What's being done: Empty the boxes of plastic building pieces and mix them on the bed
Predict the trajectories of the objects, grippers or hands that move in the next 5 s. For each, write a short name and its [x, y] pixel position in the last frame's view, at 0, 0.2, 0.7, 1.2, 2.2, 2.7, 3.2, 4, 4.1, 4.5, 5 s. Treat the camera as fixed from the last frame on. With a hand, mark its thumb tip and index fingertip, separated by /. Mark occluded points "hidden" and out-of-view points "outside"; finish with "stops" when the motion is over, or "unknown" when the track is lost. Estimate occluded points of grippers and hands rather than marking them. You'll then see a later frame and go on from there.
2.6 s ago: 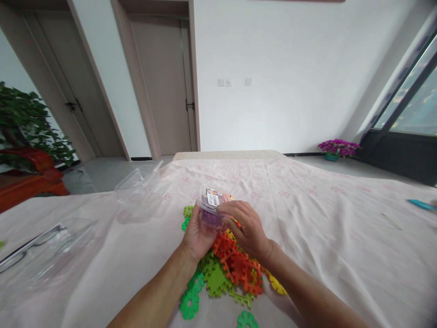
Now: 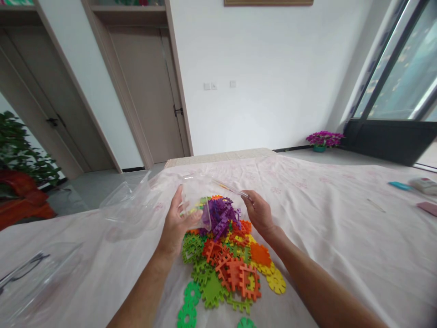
clear plastic box with labelled lid: [203, 199] [200, 198] [205, 213] [200, 223] outside [9, 279] [41, 268] stops
bunch of purple building pieces: [221, 216] [221, 216] [221, 216] [221, 216] [221, 216] [221, 216] [221, 216] [216, 209] [216, 204] hidden hidden
pile of colourful plastic building pieces: [225, 260] [225, 260] [225, 260] [225, 260] [225, 260] [225, 260] [225, 260] [227, 248] [229, 246] stops
left hand: [201, 213]/[183, 188] [181, 201]/[180, 191] unknown
right hand: [245, 197]/[241, 195] [246, 196]/[239, 192] [238, 206]/[227, 205] [228, 215]/[211, 210] [235, 208]/[222, 203] [238, 206]/[229, 201] [240, 203]/[238, 199] [232, 203]/[222, 206] [235, 199]/[223, 204] [243, 198]/[240, 193] [228, 211]/[228, 199]

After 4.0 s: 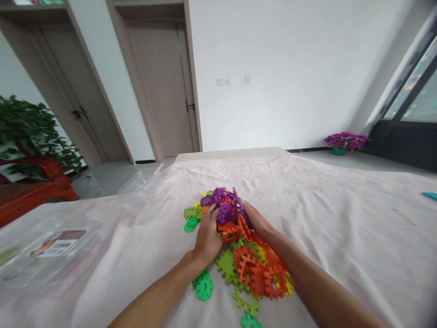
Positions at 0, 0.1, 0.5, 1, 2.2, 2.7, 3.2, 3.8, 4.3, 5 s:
pile of colourful plastic building pieces: [236, 244] [238, 243] [238, 241] [235, 242] [234, 233] [230, 233] [227, 234] [226, 235] [226, 233] [221, 234]
right hand: [242, 201]/[231, 203] [245, 197]/[232, 201] [254, 197]/[250, 192] [237, 208]/[237, 197] [252, 200]/[246, 208] [243, 206]/[242, 208] [229, 216]/[234, 199] [240, 200]/[238, 193] [240, 215]/[237, 207] [249, 203]/[246, 199]

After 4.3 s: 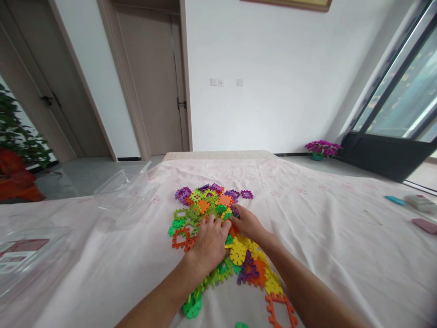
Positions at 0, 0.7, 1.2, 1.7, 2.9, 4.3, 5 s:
pile of colourful plastic building pieces: [217, 237] [213, 238] [207, 234] [198, 232] [203, 236] [198, 236] [203, 241]
left hand: [230, 247]/[230, 229] [242, 240]/[244, 221] [257, 264]/[254, 255] [223, 232]/[226, 229] [217, 220]/[217, 212] [249, 257]/[248, 254] [206, 215]/[210, 213]
right hand: [231, 217]/[228, 209] [240, 205]/[237, 200] [242, 209]/[238, 205] [242, 212]/[236, 208] [227, 226]/[221, 215] [238, 221]/[227, 215] [237, 221]/[227, 214]

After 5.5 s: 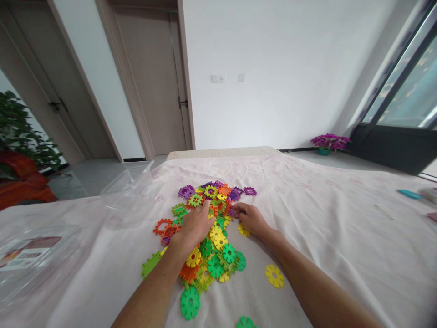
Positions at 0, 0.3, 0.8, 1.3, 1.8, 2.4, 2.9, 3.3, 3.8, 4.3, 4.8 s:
left hand: [213, 217]/[209, 203] [213, 218]/[210, 204] [214, 217]/[211, 208] [221, 234]/[218, 210] [219, 229]/[217, 213] [214, 220]/[215, 208] [215, 220]/[216, 209] [213, 212]/[217, 207] [209, 208]/[200, 198] [213, 214]/[208, 209] [218, 212]/[216, 208]
right hand: [241, 219]/[230, 212] [241, 218]/[230, 212] [240, 218]/[230, 213] [240, 218]/[230, 213] [240, 218]/[230, 213] [240, 218]/[230, 213] [241, 218]/[230, 213] [238, 219]/[227, 209] [234, 210]/[229, 206] [228, 223]/[221, 212] [231, 218]/[224, 211]

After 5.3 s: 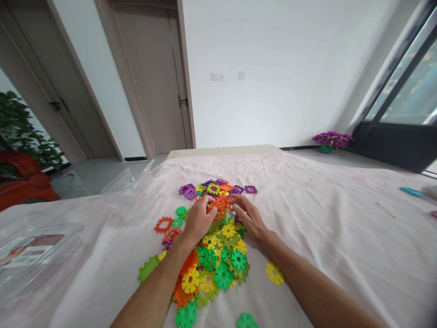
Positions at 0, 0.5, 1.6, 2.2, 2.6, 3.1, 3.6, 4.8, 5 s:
left hand: [214, 207]/[216, 204] [219, 214]/[222, 211] [217, 212]/[219, 211] [216, 212]/[219, 210] stops
right hand: [235, 206]/[231, 197] [231, 210]/[229, 209] [231, 210]/[229, 210] [231, 212]/[229, 211] [231, 209]/[227, 210] [234, 211]/[229, 207] [235, 213]/[228, 206] [238, 215]/[231, 215] [238, 215]/[231, 215]

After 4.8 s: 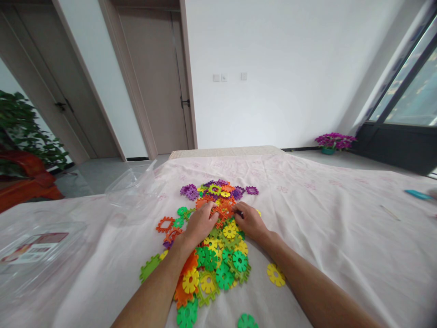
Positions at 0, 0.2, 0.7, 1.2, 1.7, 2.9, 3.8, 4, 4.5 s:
pile of colourful plastic building pieces: [210, 243] [210, 243] [209, 244] [209, 244] [210, 245] [216, 247] [217, 245] [218, 245] [217, 251]
left hand: [216, 213]/[218, 210] [216, 213]/[217, 210] [216, 213]/[217, 209] [216, 214]/[218, 210] [206, 207]/[211, 200] [227, 190]/[218, 178] [217, 190]/[212, 186] [217, 191]/[210, 188] [230, 211]/[228, 210]
right hand: [239, 216]/[233, 216] [239, 216]/[232, 215] [237, 215]/[231, 214] [236, 216]/[231, 216] [239, 204]/[233, 201] [250, 201]/[247, 192] [253, 197]/[251, 193] [251, 198]/[254, 190] [248, 200]/[240, 200]

